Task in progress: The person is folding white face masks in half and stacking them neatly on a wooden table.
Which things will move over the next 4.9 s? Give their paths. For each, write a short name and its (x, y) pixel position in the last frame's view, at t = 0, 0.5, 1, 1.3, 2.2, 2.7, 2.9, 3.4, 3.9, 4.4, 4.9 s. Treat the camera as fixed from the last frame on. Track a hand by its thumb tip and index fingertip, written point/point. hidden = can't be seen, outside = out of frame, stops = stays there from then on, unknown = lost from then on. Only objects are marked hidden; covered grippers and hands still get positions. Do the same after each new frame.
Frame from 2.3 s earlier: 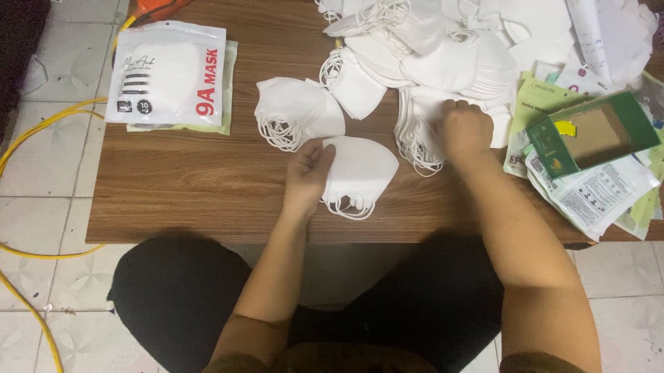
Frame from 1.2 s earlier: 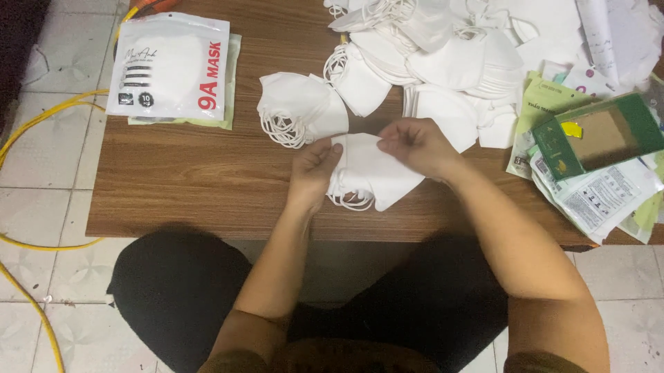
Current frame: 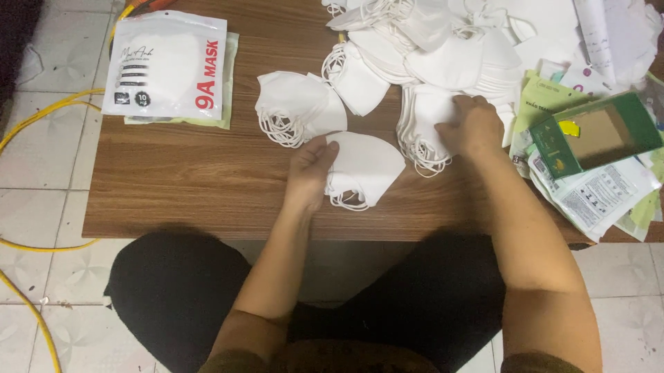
white face mask: (436, 118) (433, 120) (378, 165) (371, 165) (366, 166) (369, 166) (369, 167) (367, 168) (354, 163) hidden hidden
white face mask: hidden hidden (438, 116) (438, 116) (438, 116) (438, 116) (438, 116) (435, 121) (396, 150) (372, 173) (362, 170)
white face mask: hidden hidden hidden hidden hidden hidden hidden hidden hidden (438, 117) (427, 128)
left hand: (333, 143)/(339, 137) (331, 144)/(336, 138) (330, 144)/(335, 138) (334, 142)/(338, 136) (344, 150)/(342, 136) (342, 154)/(340, 124) (343, 156)/(349, 139) (342, 158)/(346, 140) (338, 148)/(340, 134) (344, 145)/(350, 145) (338, 144)/(345, 146)
right hand: (443, 128)/(458, 102) (454, 102)/(457, 96) (387, 143)/(384, 140) (378, 144)/(376, 145) (371, 156)/(370, 151) (439, 129)/(453, 104) (441, 128)/(455, 104) (450, 114)/(451, 109) (406, 132)/(412, 115) (372, 154)/(373, 145) (432, 131)/(446, 110)

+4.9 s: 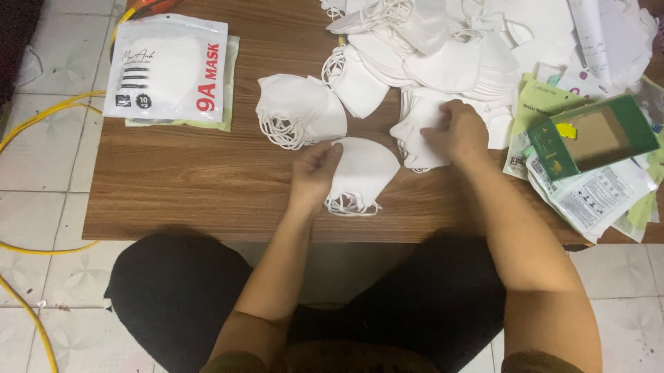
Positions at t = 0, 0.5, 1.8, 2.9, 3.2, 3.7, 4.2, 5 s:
white face mask: (426, 130) (427, 124) (357, 159) (365, 167) stops
left hand: (338, 145)/(345, 147) (338, 145)/(344, 148) (317, 135)/(324, 134) (337, 143)/(342, 144) stops
right hand: (431, 133)/(445, 112) (437, 111)/(443, 104) (401, 180)/(396, 171) (457, 115)/(464, 103) (455, 115)/(459, 110) (444, 127)/(455, 95) (448, 114)/(456, 100) (455, 112)/(458, 105)

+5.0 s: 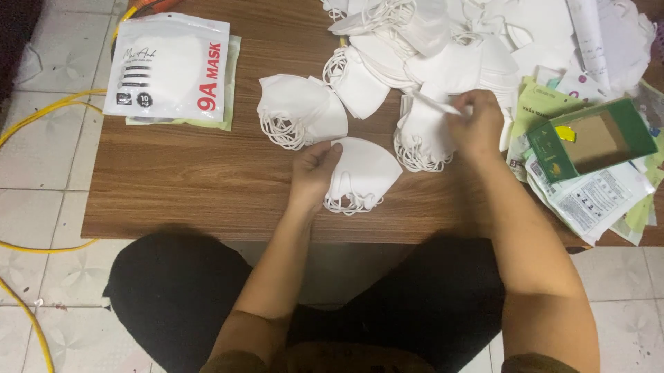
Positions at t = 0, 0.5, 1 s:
white face mask: (430, 120) (382, 169) (371, 171)
right hand: (456, 115)/(458, 108) (388, 152)/(392, 147) (377, 156)/(380, 152)

